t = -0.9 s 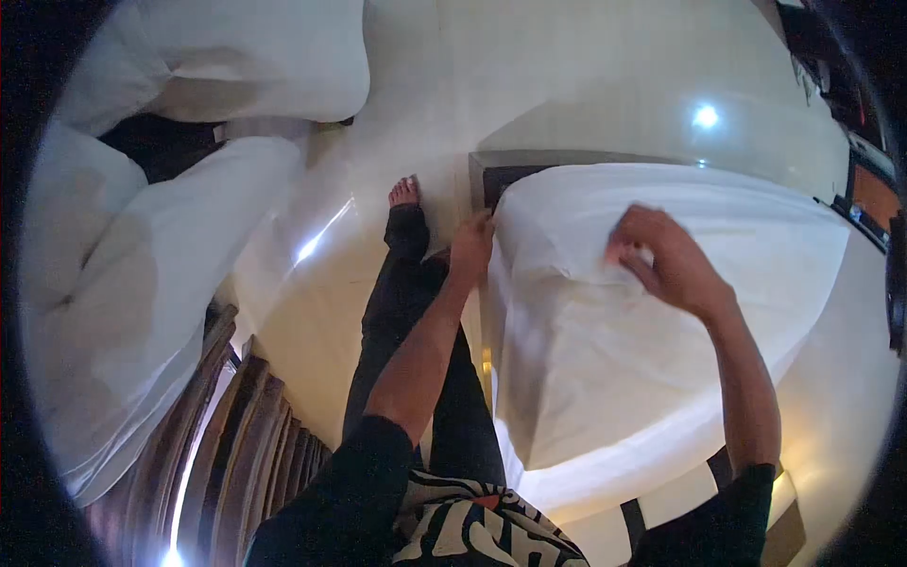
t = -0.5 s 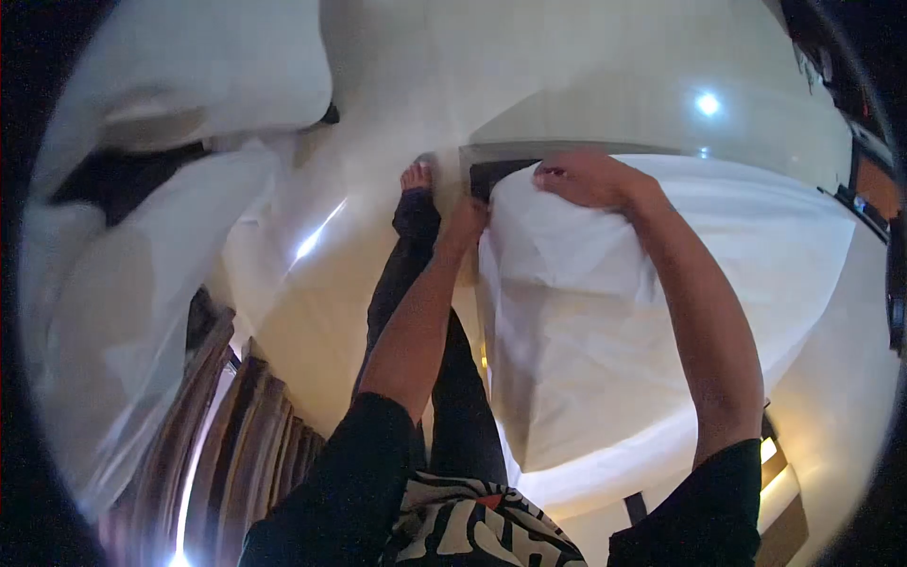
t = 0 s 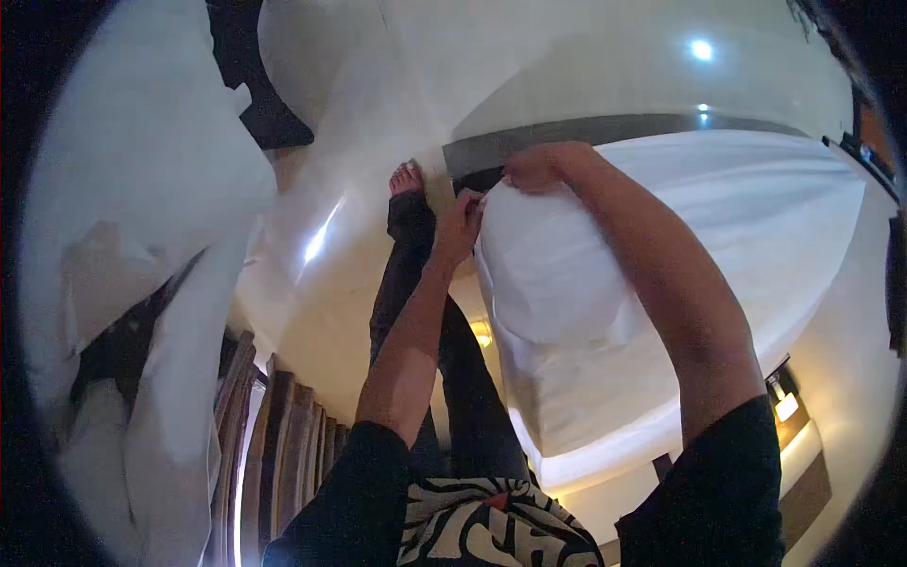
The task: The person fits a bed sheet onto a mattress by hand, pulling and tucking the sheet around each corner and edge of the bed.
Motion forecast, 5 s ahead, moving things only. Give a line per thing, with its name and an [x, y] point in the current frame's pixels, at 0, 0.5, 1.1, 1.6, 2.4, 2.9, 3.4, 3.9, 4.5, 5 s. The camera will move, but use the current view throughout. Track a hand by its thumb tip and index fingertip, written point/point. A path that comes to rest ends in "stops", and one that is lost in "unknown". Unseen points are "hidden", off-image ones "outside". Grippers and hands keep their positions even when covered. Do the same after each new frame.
white bed sheet: [631, 298] [636, 296] [639, 309] [643, 304] [640, 296] [648, 298] [644, 295] [669, 295] [670, 290] [681, 296]
left hand: [480, 207]/[480, 199] [480, 192]/[468, 188] [482, 191]/[471, 200] [494, 201]/[488, 202] [474, 216]/[482, 204] [477, 217]/[499, 228] [476, 237]/[480, 244] [477, 248]/[482, 254] [506, 297]/[498, 304] [500, 294]/[496, 301]
right hand: [508, 183]/[513, 183] [508, 183]/[518, 183] [502, 162]/[504, 154] [502, 163]/[501, 152] [493, 183]/[513, 182] [489, 195]/[510, 195] [475, 192]/[507, 192] [520, 194]/[557, 186] [534, 250]/[571, 226] [527, 243]/[547, 232]

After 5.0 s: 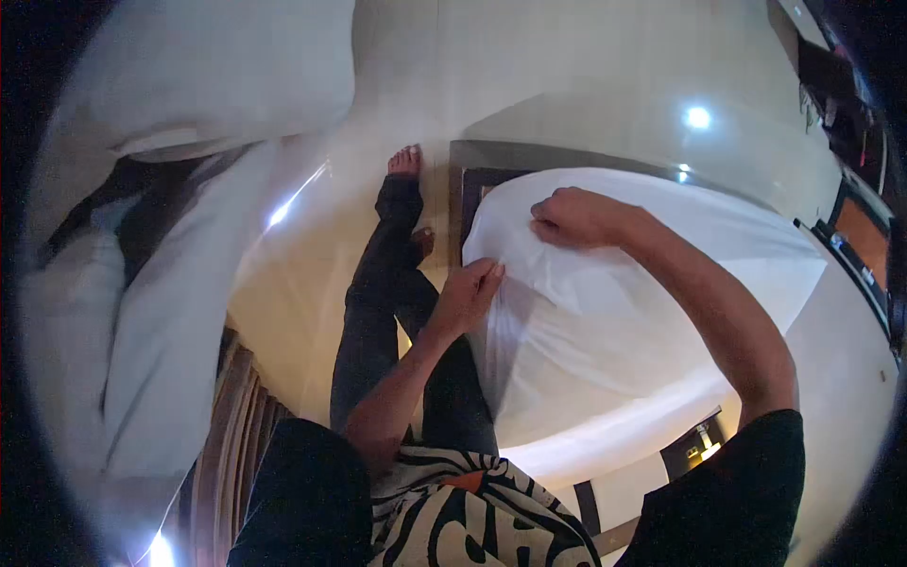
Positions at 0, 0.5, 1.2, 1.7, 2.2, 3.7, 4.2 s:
white bed sheet: [638, 312] [618, 297] [628, 289] [700, 337] [673, 390] [675, 356] [675, 356]
left hand: [498, 271]/[490, 278] [483, 213]/[486, 203] [509, 194]/[511, 192] [551, 223]/[559, 207] [568, 259]/[568, 233] [823, 350]/[833, 296] unknown
right hand: [535, 231]/[550, 227] [500, 197]/[503, 194] [520, 190]/[524, 191] [659, 238]/[660, 232] [662, 268]/[684, 258] [574, 258]/[583, 262] [739, 183]/[728, 186]

